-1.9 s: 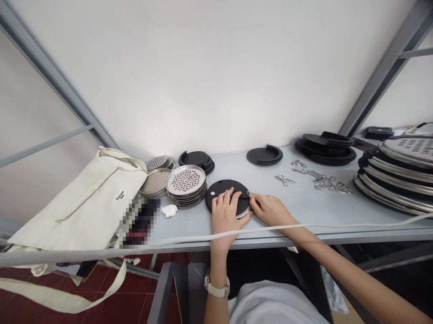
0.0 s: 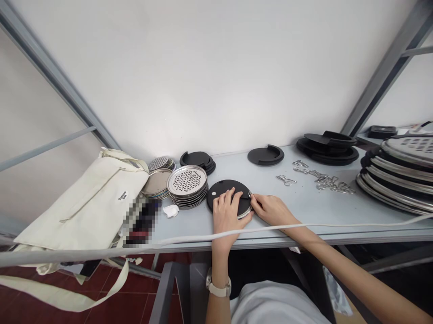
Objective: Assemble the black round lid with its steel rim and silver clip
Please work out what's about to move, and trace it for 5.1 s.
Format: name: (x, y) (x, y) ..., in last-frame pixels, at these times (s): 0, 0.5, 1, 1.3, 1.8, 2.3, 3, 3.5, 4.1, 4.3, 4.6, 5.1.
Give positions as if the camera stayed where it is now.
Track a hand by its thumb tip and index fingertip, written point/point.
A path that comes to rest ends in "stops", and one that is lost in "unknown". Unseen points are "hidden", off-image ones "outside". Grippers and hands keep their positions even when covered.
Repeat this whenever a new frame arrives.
small silver clip: (250, 194) (250, 195) (252, 195) (252, 196) (252, 195) (252, 195) (254, 194) (256, 194) (256, 196) (256, 196) (257, 195) (260, 189)
right hand: (252, 198)/(253, 207) (252, 200)/(254, 209) (252, 197)/(254, 207) (251, 199)/(254, 209) (252, 199)/(255, 208) (252, 199)/(255, 208) (255, 196)/(262, 207) (258, 192)/(256, 199) (260, 191)/(258, 200) (258, 191)/(261, 201) (256, 188)/(259, 200) (261, 181)/(264, 191)

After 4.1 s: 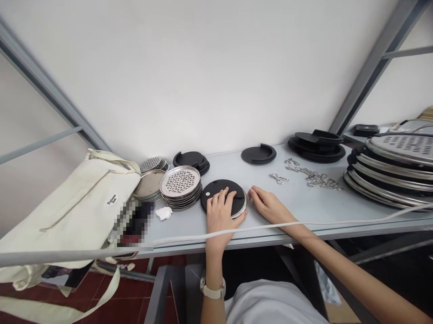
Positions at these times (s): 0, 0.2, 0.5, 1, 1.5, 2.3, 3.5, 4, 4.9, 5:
black round lid with steel rim: (224, 199) (224, 199) (223, 197) (227, 197) (232, 197) (232, 200) stops
small silver clip: (249, 195) (249, 195) (250, 194) (253, 188) (255, 182) (252, 187) (250, 190) stops
right hand: (252, 190)/(251, 199) (251, 190)/(254, 200) (249, 187)/(252, 199) (254, 180)/(257, 190) (256, 183)/(262, 191) (254, 187)/(253, 191) (253, 192)/(249, 194) stops

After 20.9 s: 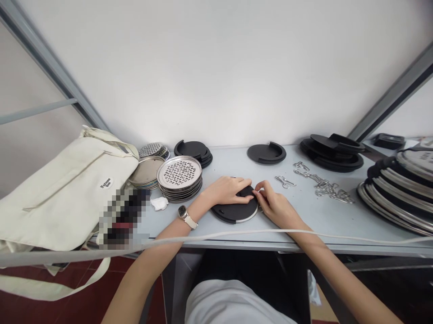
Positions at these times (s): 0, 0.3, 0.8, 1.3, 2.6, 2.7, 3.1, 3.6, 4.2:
small silver clip: (256, 191) (255, 191) (255, 191) (255, 191) (259, 201) stops

